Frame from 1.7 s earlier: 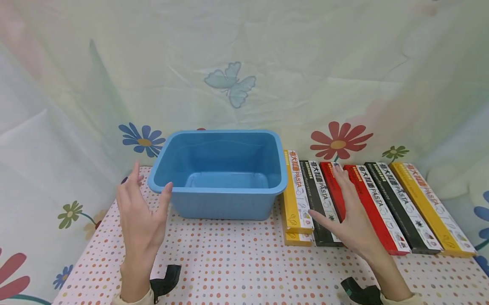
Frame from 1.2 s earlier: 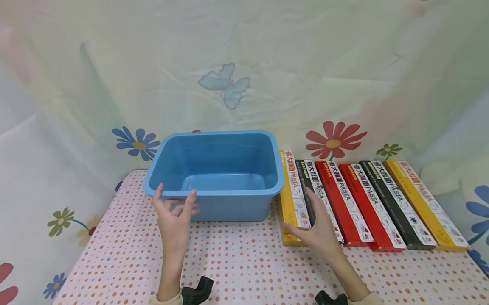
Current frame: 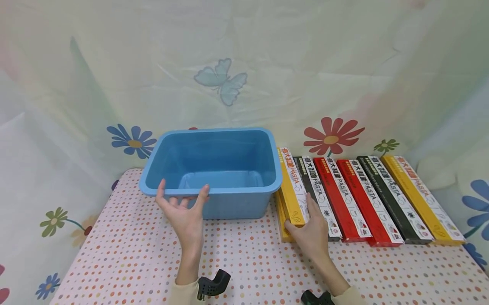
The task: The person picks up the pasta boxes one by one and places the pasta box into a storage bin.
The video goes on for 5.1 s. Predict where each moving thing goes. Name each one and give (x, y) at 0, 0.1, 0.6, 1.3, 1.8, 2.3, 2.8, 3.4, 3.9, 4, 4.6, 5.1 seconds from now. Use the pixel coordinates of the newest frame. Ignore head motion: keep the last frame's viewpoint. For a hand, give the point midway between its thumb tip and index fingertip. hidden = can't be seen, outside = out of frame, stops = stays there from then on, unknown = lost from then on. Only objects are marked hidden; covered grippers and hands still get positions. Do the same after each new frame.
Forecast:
yellow pasta box: (293, 186) (296, 187) (323, 173) (241, 147) (218, 168) (213, 177) (215, 179) (215, 181) (215, 182) (215, 182) (216, 184) (215, 188)
right hand: (309, 207) (313, 207) (347, 196) (282, 157) (256, 168) (246, 173) (243, 177) (248, 181) (252, 179) (252, 180) (254, 180) (249, 175)

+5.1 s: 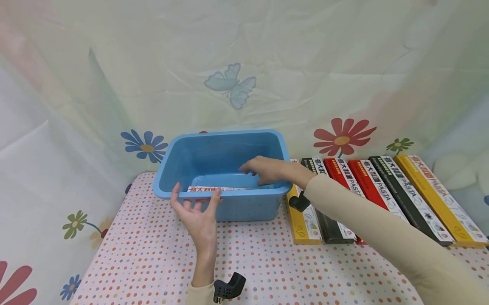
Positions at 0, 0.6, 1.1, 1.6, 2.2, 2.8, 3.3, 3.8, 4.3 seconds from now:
yellow pasta box: (304, 217) (304, 217) (304, 217) (304, 217) (306, 201) (310, 205) (338, 189) (298, 159) (245, 149)
right hand: (259, 176) (308, 151) (316, 199) (310, 218) (312, 220) (322, 223) (359, 210) (330, 176) (286, 152)

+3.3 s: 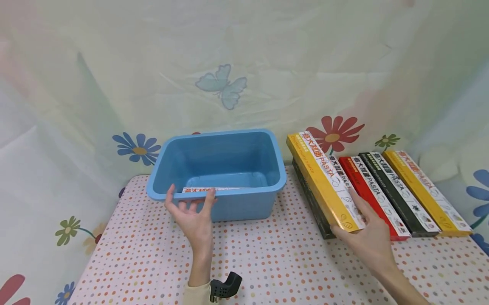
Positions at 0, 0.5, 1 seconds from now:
yellow pasta box: (325, 181) (284, 151) (237, 146)
right hand: (350, 205) (322, 173) (278, 150)

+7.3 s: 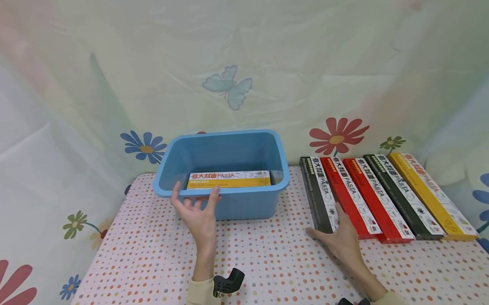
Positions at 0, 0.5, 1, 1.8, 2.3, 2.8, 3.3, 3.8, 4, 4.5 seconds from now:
black pasta box: (319, 195) (320, 197) (328, 202) (278, 149) (227, 157) (224, 176) (223, 176) (224, 176) (224, 176) (223, 182)
right hand: (334, 216) (342, 219) (353, 226) (318, 174) (269, 163) (257, 171) (255, 173) (255, 173) (256, 174) (255, 171)

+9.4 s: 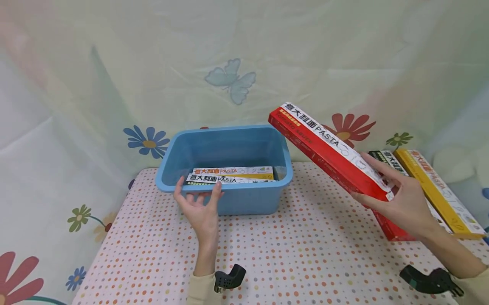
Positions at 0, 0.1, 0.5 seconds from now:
red pasta box: (331, 153) (318, 147) (254, 155)
right hand: (369, 175) (357, 168) (293, 157)

